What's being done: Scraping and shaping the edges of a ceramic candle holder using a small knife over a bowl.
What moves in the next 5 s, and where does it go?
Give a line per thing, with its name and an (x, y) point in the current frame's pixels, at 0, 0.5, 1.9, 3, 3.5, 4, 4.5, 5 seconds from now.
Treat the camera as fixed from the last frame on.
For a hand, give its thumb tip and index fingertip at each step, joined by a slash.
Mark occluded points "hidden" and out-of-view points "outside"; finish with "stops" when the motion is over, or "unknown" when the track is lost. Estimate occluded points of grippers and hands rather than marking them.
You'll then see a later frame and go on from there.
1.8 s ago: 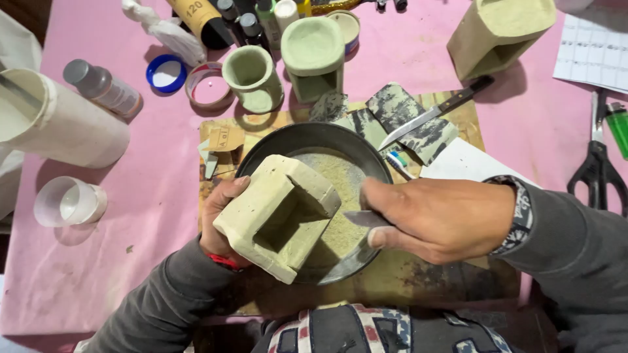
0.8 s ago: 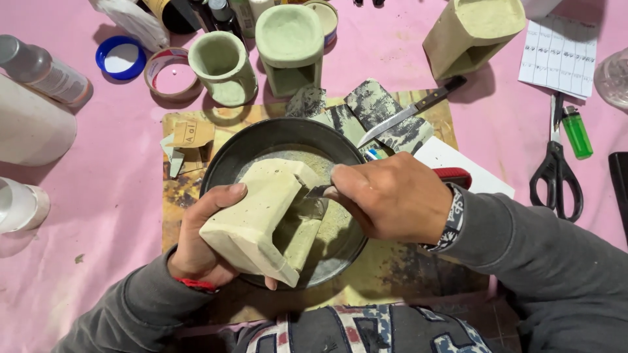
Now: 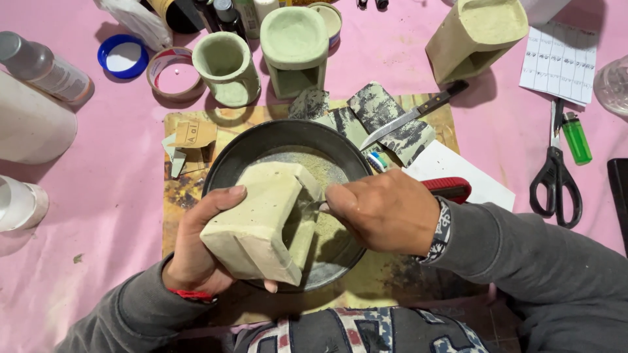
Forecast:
red-handled utility knife: (397, 197) (394, 204) (389, 204) (392, 202) (399, 202) (399, 209) (397, 218) (405, 198)
left hand: (232, 189)/(283, 195) (227, 188)/(279, 192) (217, 191)/(276, 194) (216, 189)/(272, 191) (221, 200)/(276, 198) (226, 200)/(279, 199) (227, 200)/(279, 195) (230, 192)/(284, 194)
right hand: (339, 211)/(350, 204) (343, 217)/(343, 208) (339, 225)/(343, 212) (343, 213)/(350, 207) (342, 210)/(350, 206) (345, 222)/(344, 212) (348, 235)/(343, 221) (351, 205)/(343, 195)

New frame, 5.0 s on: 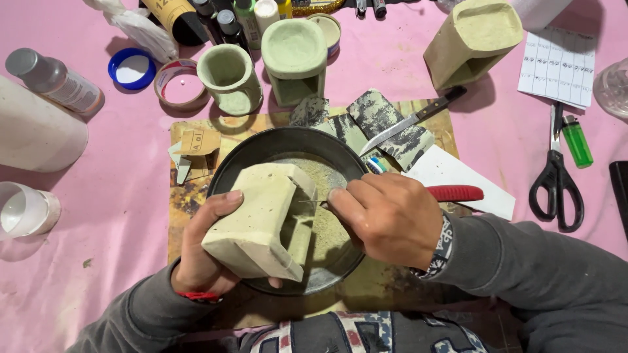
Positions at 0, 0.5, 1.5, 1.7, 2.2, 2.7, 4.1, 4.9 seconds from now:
pale green square ceramic candle holder: (261, 222) (264, 223) (267, 223) (263, 224) (268, 236) (259, 225) (266, 227) (258, 224)
red-handled utility knife: (400, 198) (394, 213) (396, 206) (396, 209) (407, 187) (407, 197) (399, 209) (392, 207)
left hand: (230, 194)/(284, 196) (236, 198)/(289, 201) (238, 204)/(290, 208) (234, 201)/(288, 206) (243, 196)/(294, 204) (230, 193)/(284, 201) (242, 198)/(288, 202) (229, 199)/(279, 202)
right hand: (348, 206)/(340, 196) (347, 227)/(343, 214) (342, 217)/(343, 209) (345, 225)/(345, 212) (348, 209)/(352, 197) (339, 217)/(357, 204) (347, 222)/(344, 209) (340, 214)/(343, 205)

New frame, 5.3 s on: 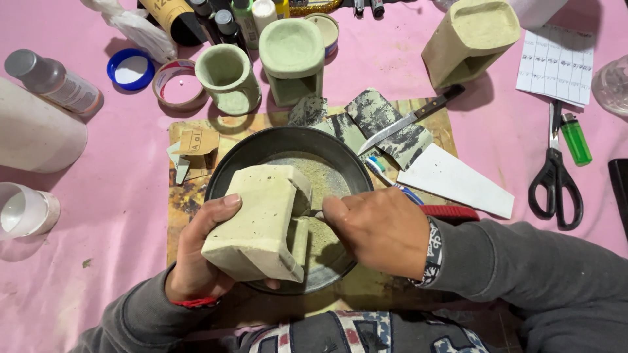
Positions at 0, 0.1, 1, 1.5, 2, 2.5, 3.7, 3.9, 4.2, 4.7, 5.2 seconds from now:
pale green square ceramic candle holder: (259, 223) (255, 224) (259, 221) (259, 221) (260, 245) (254, 240) (293, 216) (291, 212) (295, 213) (271, 210) (274, 218)
red-handled utility knife: (394, 214) (393, 206) (394, 211) (395, 213) (413, 204) (406, 204) (372, 213) (369, 197) (365, 200) (368, 201) (391, 209)
left hand: (229, 197)/(281, 201) (224, 198)/(281, 202) (228, 205)/(279, 204) (228, 208)/(270, 201) (216, 235)/(279, 174) (191, 204)/(281, 179) (159, 175)/(299, 151) (285, 222)/(256, 136) (290, 291)/(231, 148) (292, 240)/(225, 173) (298, 250)/(228, 188)
right hand: (343, 226)/(345, 215) (331, 211)/(346, 210) (341, 226)/(341, 215) (346, 232)/(334, 216) (350, 212)/(361, 203) (339, 218)/(359, 213) (327, 251)/(322, 156) (331, 253)/(328, 142) (329, 254)/(320, 146) (362, 207)/(357, 162) (338, 217)/(359, 213)

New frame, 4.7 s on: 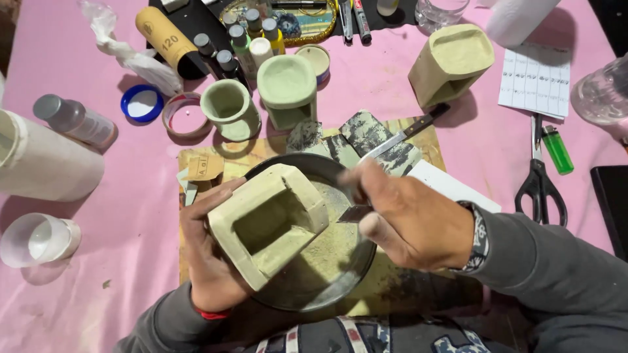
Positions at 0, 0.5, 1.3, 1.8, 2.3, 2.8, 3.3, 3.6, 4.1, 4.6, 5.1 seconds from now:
red-handled utility knife: (359, 214) (383, 221) (378, 227) (377, 227) (380, 227) (376, 228) (373, 218) (382, 225) (393, 215) (393, 217) (393, 221)
left hand: (290, 254)/(223, 193) (296, 264)/(226, 207) (299, 265)/(226, 213) (298, 257)/(218, 213) (298, 256)/(219, 210) (297, 258)/(220, 212) (292, 249)/(211, 213) (293, 247)/(211, 220) (265, 242)/(223, 231) (258, 247)/(220, 235) (284, 245)/(223, 231)
right hand: (353, 219)/(347, 177) (333, 230)/(353, 225) (332, 231)/(347, 230) (331, 231)/(351, 228) (326, 230)/(346, 227) (326, 229)/(345, 228) (334, 218)/(345, 219) (330, 247)/(334, 228) (326, 247)/(338, 230) stops

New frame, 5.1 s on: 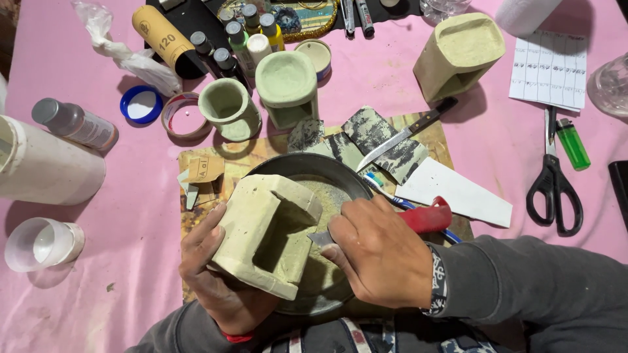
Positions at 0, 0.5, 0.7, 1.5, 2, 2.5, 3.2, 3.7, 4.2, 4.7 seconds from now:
pale green square ceramic candle holder: (266, 235) (266, 235) (264, 234) (269, 233) (271, 238) (277, 238) (276, 236) (279, 242) (276, 241) (274, 225)
red-handled utility knife: (396, 222) (397, 220) (396, 220) (386, 219) (392, 222) (393, 219) (385, 208) (389, 210) (384, 206) (373, 252)
left hand: (282, 249)/(218, 238) (297, 255)/(215, 233) (295, 253)/(216, 235) (297, 255)/(217, 226) (303, 264)/(221, 225) (304, 268)/(226, 215) (299, 266)/(228, 214) (301, 284)/(242, 212) (299, 275)/(231, 212) (299, 251)/(225, 205)
right hand: (327, 254)/(336, 234) (327, 252)/(336, 230) (325, 248)/(341, 236) (343, 221)/(360, 211) (330, 231)/(350, 226) (340, 228)/(359, 224) (338, 215)/(357, 217) (334, 223)/(355, 219) (337, 215)/(356, 213) (320, 251)/(306, 213)

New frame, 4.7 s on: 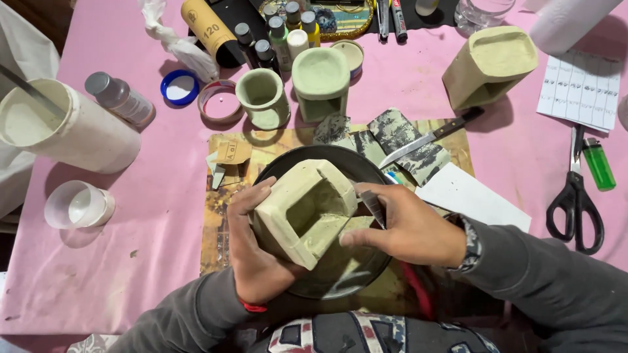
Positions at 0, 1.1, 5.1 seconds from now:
pale green square ceramic candle holder: (303, 213) (284, 252) hidden
red-handled utility knife: (395, 249) (408, 242) (398, 246)
left hand: (323, 241)/(262, 188) (241, 287)/(285, 212) unknown
right hand: (344, 242)/(332, 207) (393, 187)/(370, 210) (362, 238)/(371, 254)

